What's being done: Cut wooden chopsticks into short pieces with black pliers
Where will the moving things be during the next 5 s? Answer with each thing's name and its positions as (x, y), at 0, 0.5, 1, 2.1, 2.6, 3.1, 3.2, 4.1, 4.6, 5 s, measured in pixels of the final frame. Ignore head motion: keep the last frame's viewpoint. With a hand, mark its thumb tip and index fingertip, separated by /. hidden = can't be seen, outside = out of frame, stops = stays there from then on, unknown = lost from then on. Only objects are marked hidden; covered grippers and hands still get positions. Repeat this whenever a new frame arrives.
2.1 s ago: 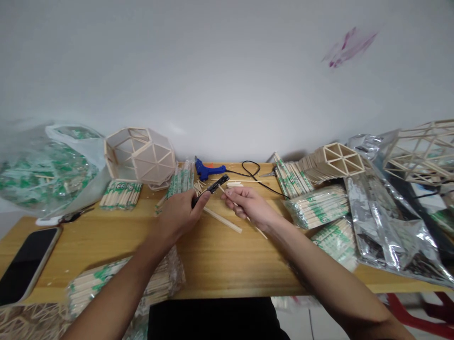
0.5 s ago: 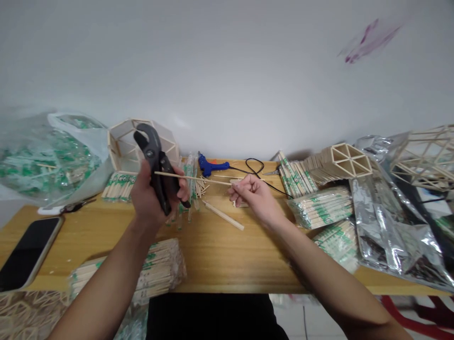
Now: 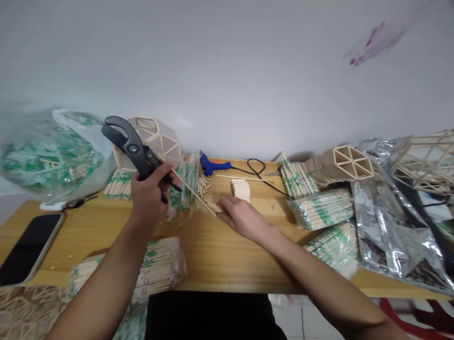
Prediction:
black pliers: (136, 153) (110, 153) (116, 152) (145, 154) (187, 166) (212, 184) (215, 184) stops
thin wooden chopstick: (188, 186) (178, 174) (184, 176) (200, 184) (221, 150) (209, 158) (208, 158) (208, 159) (210, 161) (212, 162)
flat pale wooden strip: (215, 208) (224, 211) (228, 211) (221, 200) (237, 179) (234, 186) stops
left hand: (173, 163)/(167, 169) (151, 154)/(149, 165) (158, 155)/(153, 165) (178, 161)/(173, 171) (197, 174)/(196, 172) (213, 192)/(216, 173) (215, 195)/(218, 174) (216, 195)/(220, 176) (217, 194)/(220, 180) (217, 193)/(218, 185)
right hand: (220, 215)/(218, 211) (221, 207)/(226, 207) (222, 210)/(220, 211) (221, 206)/(216, 210) (235, 185)/(224, 182) (233, 186)/(229, 198) (233, 187)/(233, 203) (234, 188)/(231, 200) stops

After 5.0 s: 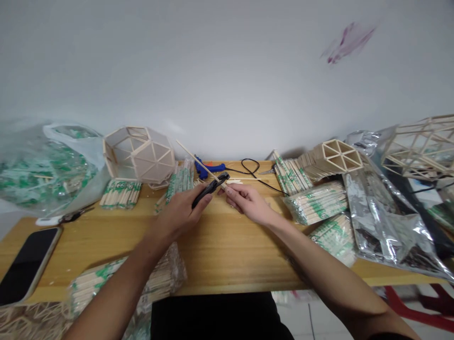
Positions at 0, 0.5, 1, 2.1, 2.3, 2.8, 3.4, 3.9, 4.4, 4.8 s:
black pliers: (210, 189) (195, 180) (201, 182) (218, 205) (218, 204) (209, 191) (213, 191) stops
thin wooden chopstick: (203, 166) (184, 157) (197, 164) (224, 176) (225, 174) (213, 167) (207, 166) (205, 166) (205, 166) (211, 171)
flat pale wooden strip: (226, 189) (226, 189) (214, 208) (222, 217) stops
left hand: (210, 195)/(212, 187) (196, 184)/(193, 186) (197, 186)/(189, 198) (217, 210)/(206, 209) (217, 209)/(205, 209) (209, 195)/(195, 207) (210, 197)/(201, 199) (209, 197)/(201, 198) (209, 200)/(203, 202) (211, 199)/(199, 207)
right hand: (224, 189)/(223, 201) (224, 190)/(221, 198) (213, 214)/(215, 212) (225, 184)/(226, 200) (226, 182)/(228, 197) (226, 186)/(228, 188) (222, 192)/(228, 195) (222, 195)/(225, 198) (226, 200)/(225, 202) (225, 199)/(223, 200)

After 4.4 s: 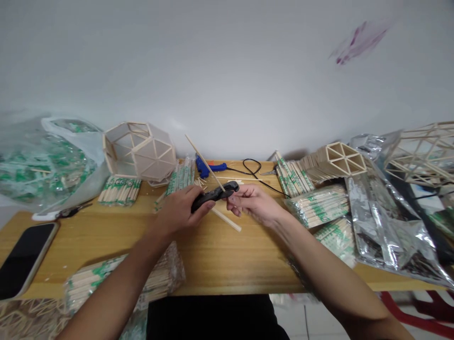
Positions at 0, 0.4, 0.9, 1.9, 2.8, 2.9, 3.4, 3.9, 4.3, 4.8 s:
black pliers: (214, 195) (214, 194) (221, 204) (197, 178) (187, 173) (190, 177) (193, 180) (193, 179) (192, 178) (180, 170)
thin wooden chopstick: (207, 165) (213, 170) (226, 181) (224, 174) (204, 199) (205, 199) (204, 200) (204, 199) (204, 200) (205, 194)
short wooden chopstick piece: hidden hidden hidden (232, 207) (243, 175) (242, 173) (236, 187) (235, 187) (235, 187) hidden
left hand: (210, 200)/(203, 201) (212, 199)/(200, 206) (219, 209)/(205, 213) (201, 185)/(198, 194) (199, 186)/(190, 199) (200, 188)/(189, 201) (201, 190)/(189, 202) (201, 189)/(190, 201) (200, 189)/(189, 202) (198, 182)/(195, 190)
right hand: (228, 200)/(226, 202) (227, 199)/(225, 200) (226, 195)/(226, 198) (225, 196)/(224, 200) (243, 176)/(240, 171) (242, 176)/(239, 171) (239, 189)/(237, 191) (241, 191)/(237, 193) (242, 190)/(238, 192) (215, 218)/(213, 208)

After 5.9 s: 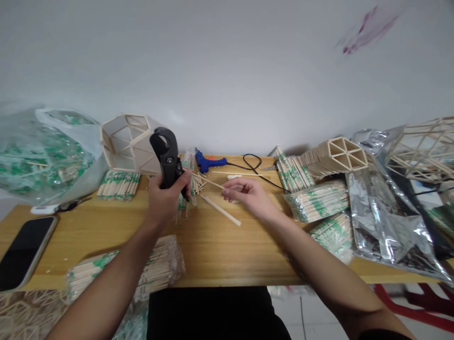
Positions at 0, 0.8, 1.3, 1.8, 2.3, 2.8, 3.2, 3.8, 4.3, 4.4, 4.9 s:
black pliers: (169, 162) (208, 179) (213, 183) (214, 184) (213, 184) (200, 173) (206, 178) (158, 158) (132, 154) (123, 154) (121, 151)
thin wooden chopstick: (205, 178) (235, 200) (236, 202) (237, 203) (239, 205) (237, 202) (236, 203) (206, 179) (188, 179) (183, 177) (183, 175)
flat pale wooden strip: (221, 211) (221, 211) (221, 211) (221, 211) (221, 211) (221, 211) (221, 211) (221, 211) (213, 201) (224, 207) (219, 194)
left hand: (191, 172)/(190, 177) (207, 187)/(203, 187) (208, 191)/(203, 187) (207, 192)/(202, 187) (203, 193)/(199, 193) (206, 182)/(197, 193) (209, 187)/(202, 192) (188, 170)/(186, 169) (168, 161)/(163, 168) (163, 158)/(157, 167) (162, 155)/(155, 166)
right hand: (221, 192)/(222, 190) (232, 180)/(229, 182) (226, 186)/(225, 192) (226, 187)/(225, 194) (225, 186)/(228, 199) (226, 188)/(221, 177) (226, 187)/(223, 176) (223, 188)/(234, 192) (220, 208)/(211, 198) (221, 206)/(211, 197) (226, 202)/(214, 193)

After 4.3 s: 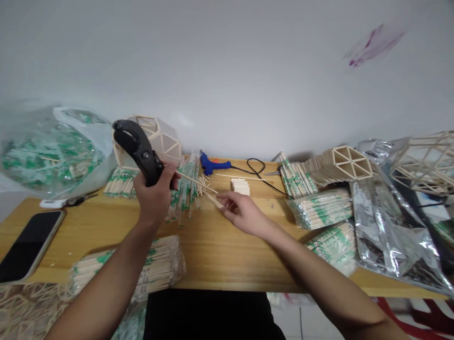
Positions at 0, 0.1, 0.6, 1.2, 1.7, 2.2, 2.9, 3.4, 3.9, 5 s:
black pliers: (143, 154) (134, 153) (133, 150) (154, 151) (177, 160) (177, 159) (203, 178) (214, 183) stops
thin wooden chopstick: (194, 180) (190, 178) (190, 176) (200, 182) (211, 174) (218, 171) (219, 167) (214, 170) stops
flat pale wooden strip: (216, 203) (227, 210) (223, 197) (221, 194) (226, 188) (233, 184) (236, 182) (236, 186) (238, 185) (234, 184)
left hand: (176, 161)/(171, 168) (171, 158)/(165, 167) (171, 156)/(164, 166) (184, 163)/(177, 173) (194, 169)/(194, 169) (188, 169)/(187, 169) (206, 184)/(205, 178) (215, 194)/(218, 174) (217, 196)/(219, 176) (213, 191)/(215, 179)
right hand: (224, 210)/(214, 200) (224, 208)/(215, 199) (230, 204)/(218, 196) (225, 202)/(214, 192) (226, 193)/(220, 194) (232, 189)/(224, 187) (235, 185)/(228, 186) (233, 188)/(232, 199) (235, 188)/(238, 203) (232, 188)/(233, 201)

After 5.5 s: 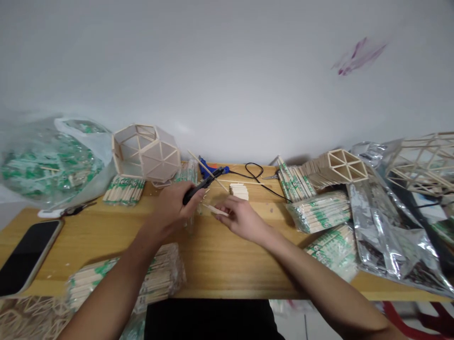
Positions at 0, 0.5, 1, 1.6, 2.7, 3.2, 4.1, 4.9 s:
black pliers: (204, 184) (214, 192) (224, 208) (225, 209) (216, 193) (217, 194) (217, 197) (220, 203)
thin wooden chopstick: (209, 173) (218, 180) (232, 191) (232, 191) (224, 179) (223, 179) (220, 182) (227, 189)
flat pale wooden strip: (218, 211) (235, 219) stops
left hand: (202, 190)/(194, 199) (212, 198)/(202, 201) (222, 213)/(209, 212) (223, 215)/(211, 213) (214, 200)/(200, 208) (215, 200)/(204, 203) (214, 203)/(206, 202) (219, 207)/(205, 213)
right hand: (219, 214)/(216, 212) (232, 187)/(227, 192) (231, 189)/(228, 203) (233, 185)/(237, 205) (228, 196)/(232, 197) (228, 196)/(232, 199) (231, 202)/(231, 206) (235, 199)/(227, 193)

